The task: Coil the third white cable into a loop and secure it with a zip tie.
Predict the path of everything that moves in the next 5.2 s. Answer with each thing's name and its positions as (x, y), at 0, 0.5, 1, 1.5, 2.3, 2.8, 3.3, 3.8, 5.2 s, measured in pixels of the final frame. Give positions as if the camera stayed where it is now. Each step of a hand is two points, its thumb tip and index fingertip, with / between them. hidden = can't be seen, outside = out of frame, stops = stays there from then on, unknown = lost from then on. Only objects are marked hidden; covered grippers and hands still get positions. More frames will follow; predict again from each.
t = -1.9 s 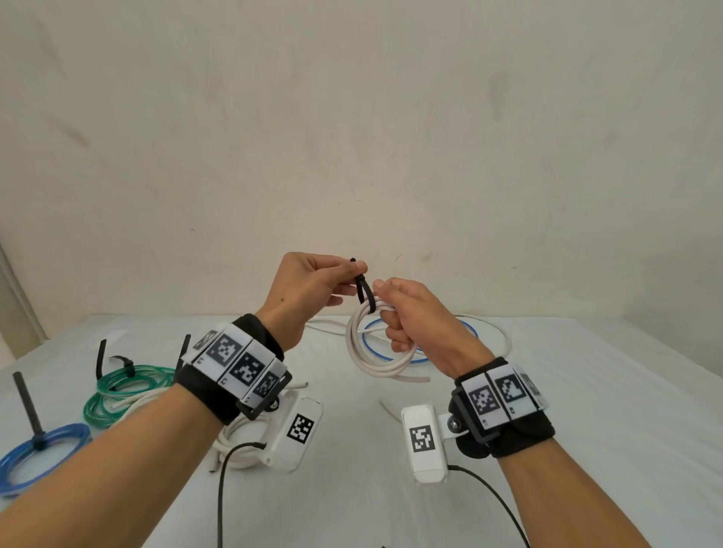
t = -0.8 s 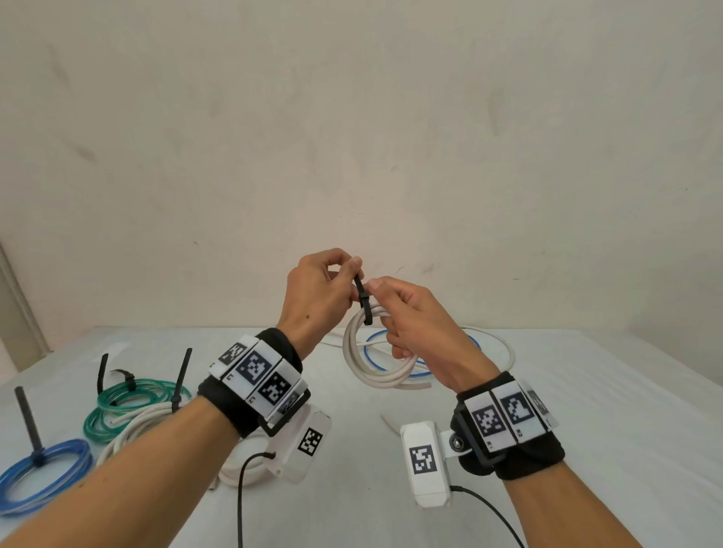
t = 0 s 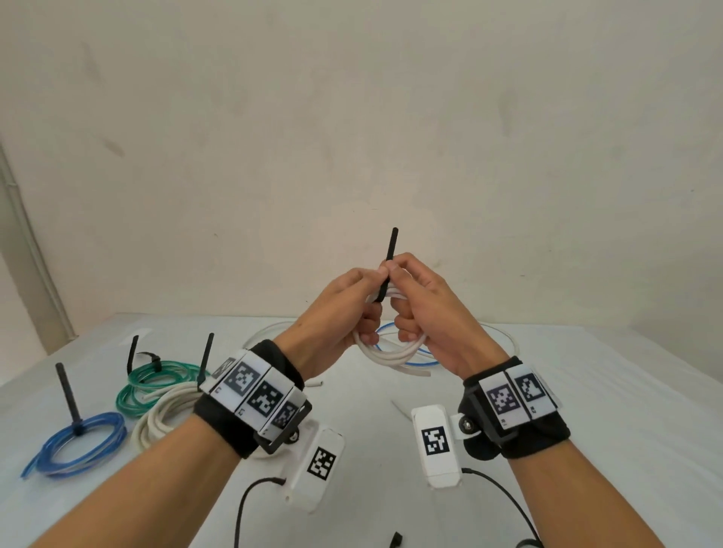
white cable: (387, 337) (384, 317) (370, 334) (366, 352) (372, 393) (368, 384) (407, 389) (430, 380) (545, 443)
black zip tie: (389, 262) (387, 245) (374, 261) (376, 268) (381, 275) (388, 260) (432, 257) (429, 291) (506, 365)
left hand: (386, 267)/(388, 286) (385, 263)/(393, 270) (372, 285)/(368, 286) (376, 289)/(369, 296) (383, 317)/(390, 310) (386, 298)/(390, 298) (413, 297)/(420, 300) (426, 327)/(430, 323) (390, 332)/(404, 338)
right hand: (389, 264)/(383, 281) (387, 245)/(388, 260) (371, 265)/(373, 277) (374, 268)/(377, 280) (386, 268)/(385, 284) (391, 254)/(389, 272) (424, 275)/(415, 283) (445, 326)/(428, 337) (554, 379)/(564, 363)

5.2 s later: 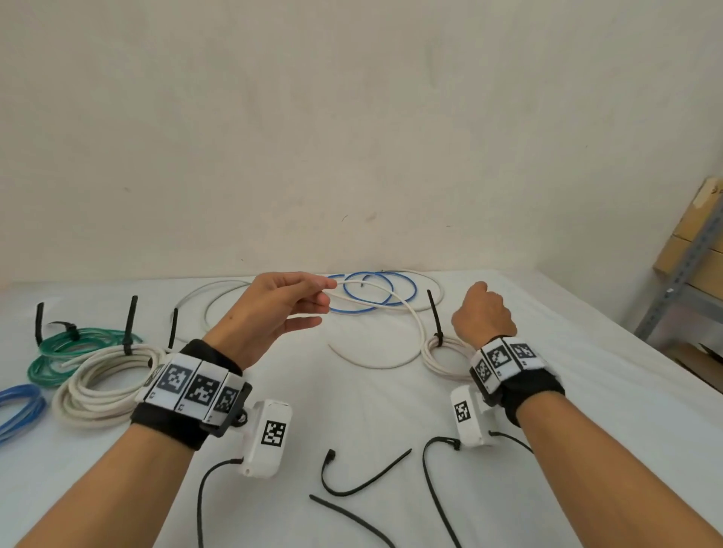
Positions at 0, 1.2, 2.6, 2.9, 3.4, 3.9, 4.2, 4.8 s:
white cable: (401, 328) (270, 294) (286, 293) (297, 284) (274, 262) (261, 278) (253, 250) (285, 270)
left hand: (320, 281)/(334, 286) (225, 240)/(241, 259) (291, 266)/(271, 266) (293, 270)/(283, 250) (255, 213)/(281, 244) (258, 236)/(253, 258) (231, 215)/(235, 241) (263, 237)/(260, 260)
right hand: (467, 313)/(476, 300) (309, 303)/(310, 299) (306, 270)/(287, 271) (314, 254)/(290, 258) (303, 231)/(288, 233) (290, 247)/(280, 260) (290, 251)/(275, 298) (326, 258)/(319, 252)

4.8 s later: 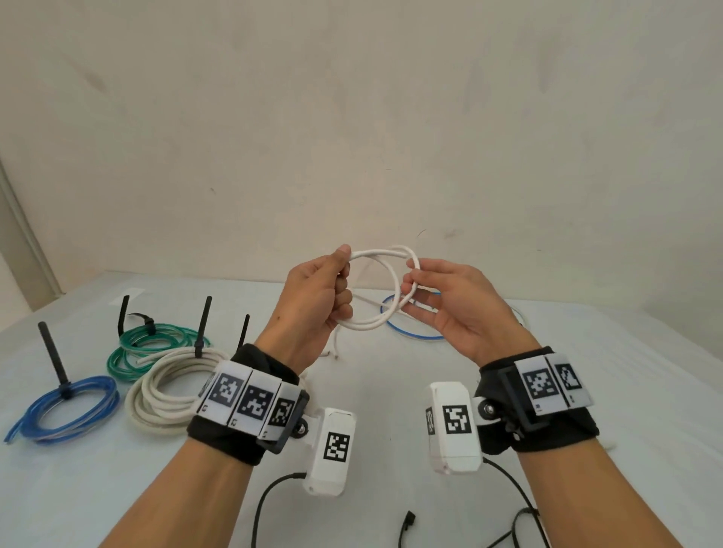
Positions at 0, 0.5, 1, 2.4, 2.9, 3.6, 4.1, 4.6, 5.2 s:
white cable: (375, 288) (364, 298) (373, 298) (356, 271) (376, 309) (379, 327) (377, 313) (388, 326) (383, 283)
left hand: (349, 248)/(344, 273) (365, 260)/(354, 287) (375, 272)/(351, 249) (324, 234)/(330, 257) (364, 262)/(353, 284) (378, 284)/(366, 298) (347, 276)/(351, 285) (376, 270)/(387, 316) (365, 224)/(353, 262)
right hand: (413, 277)/(405, 269) (416, 273)/(381, 276) (386, 262)/(371, 286) (393, 255)/(373, 305) (424, 265)/(400, 286) (392, 273)/(369, 306) (380, 258)/(366, 294) (377, 260)/(390, 303) (385, 213)/(392, 261)

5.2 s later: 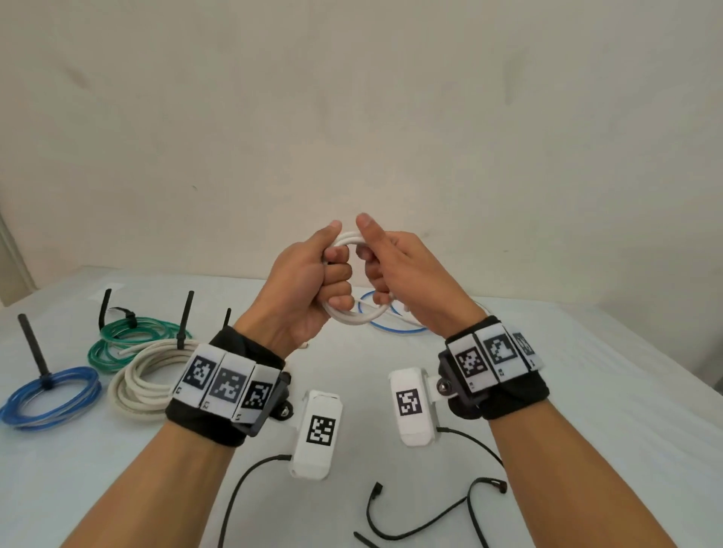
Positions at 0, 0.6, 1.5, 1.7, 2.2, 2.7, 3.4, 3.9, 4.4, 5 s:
white cable: (356, 278) (317, 345) (308, 372) (307, 370) (295, 359) (297, 356) (291, 349) (314, 327) (321, 337) (316, 348)
black zip tie: (407, 532) (407, 532) (359, 433) (352, 438) (340, 422) (339, 453) (342, 413) (342, 285) (362, 290) (332, 300)
left hand: (340, 224)/(328, 258) (312, 296)/(302, 311) (298, 319)/(284, 340) (294, 319)/(280, 340) (283, 313)/(266, 333) (281, 310)/(264, 329) (270, 300)/(263, 322) (285, 263)/(301, 309) (297, 296)/(320, 319) (317, 292)/(335, 305)
right hand: (358, 214)/(364, 258) (369, 377)/(383, 400) (350, 472)/(377, 448) (344, 462)/(375, 442) (340, 428)/(333, 428) (347, 436)/(344, 428) (346, 394)/(351, 390) (334, 295)/(336, 297) (336, 304)/(336, 308) (343, 294)/(338, 320)

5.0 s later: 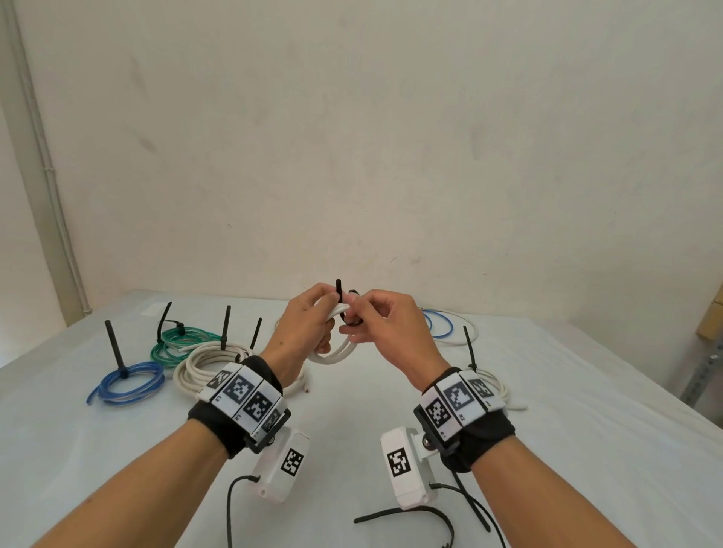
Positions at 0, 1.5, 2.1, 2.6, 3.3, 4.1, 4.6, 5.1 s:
white cable: (333, 337) (348, 337) (349, 329) (346, 336) (352, 348) (366, 346) (364, 345) (355, 333)
black zip tie: (346, 298) (363, 312) (354, 311) (352, 306) (355, 305) (370, 288) (374, 287) (383, 285)
left hand: (334, 297)/(346, 306) (347, 300)/(356, 308) (347, 292)/(355, 303) (347, 287)/(353, 300) (358, 292)/(363, 298) (359, 304)/(360, 314) (349, 307)/(352, 316) (334, 306)/(319, 311)
right hand: (353, 296)/(349, 315) (370, 290)/(362, 290) (357, 293)/(357, 294) (363, 284)/(364, 288) (365, 278)/(367, 282) (365, 275)/(357, 287) (363, 280)/(361, 297) (365, 288)/(364, 304)

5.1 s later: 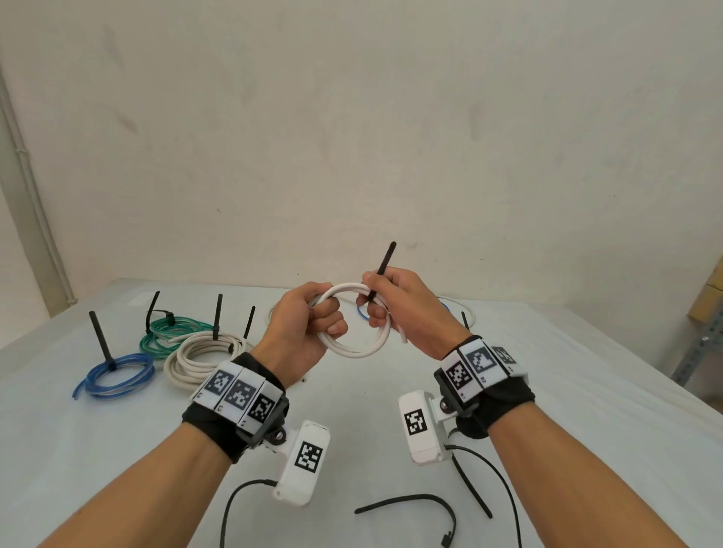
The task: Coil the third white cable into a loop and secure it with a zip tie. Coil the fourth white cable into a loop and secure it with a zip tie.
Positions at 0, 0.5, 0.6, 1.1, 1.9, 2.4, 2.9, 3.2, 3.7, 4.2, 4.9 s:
white cable: (354, 321) (355, 339) (353, 337) (360, 339) (357, 350) (365, 358) (365, 352) (364, 350) (363, 358) (349, 342) (413, 366)
black zip tie: (382, 271) (363, 274) (363, 270) (368, 268) (359, 275) (372, 280) (357, 286) (363, 283) (360, 283) (352, 276) (419, 326)
left hand: (331, 293)/(316, 299) (342, 288)/(359, 320) (353, 278)/(358, 308) (360, 276)/(359, 298) (353, 285)/(360, 300) (366, 302)/(367, 300) (369, 301)/(364, 308) (367, 297)/(367, 298) (363, 307)/(363, 306) (349, 297)/(356, 302) (337, 297)/(347, 305)
right hand: (363, 275)/(362, 291) (362, 280)/(356, 305) (362, 274)/(354, 293) (365, 259)/(340, 262) (358, 269)/(335, 275) (370, 272)/(358, 289) (369, 300)/(357, 293) (355, 289)/(349, 284) (359, 279)/(355, 287) (352, 303)/(344, 313) (430, 348)/(432, 348)

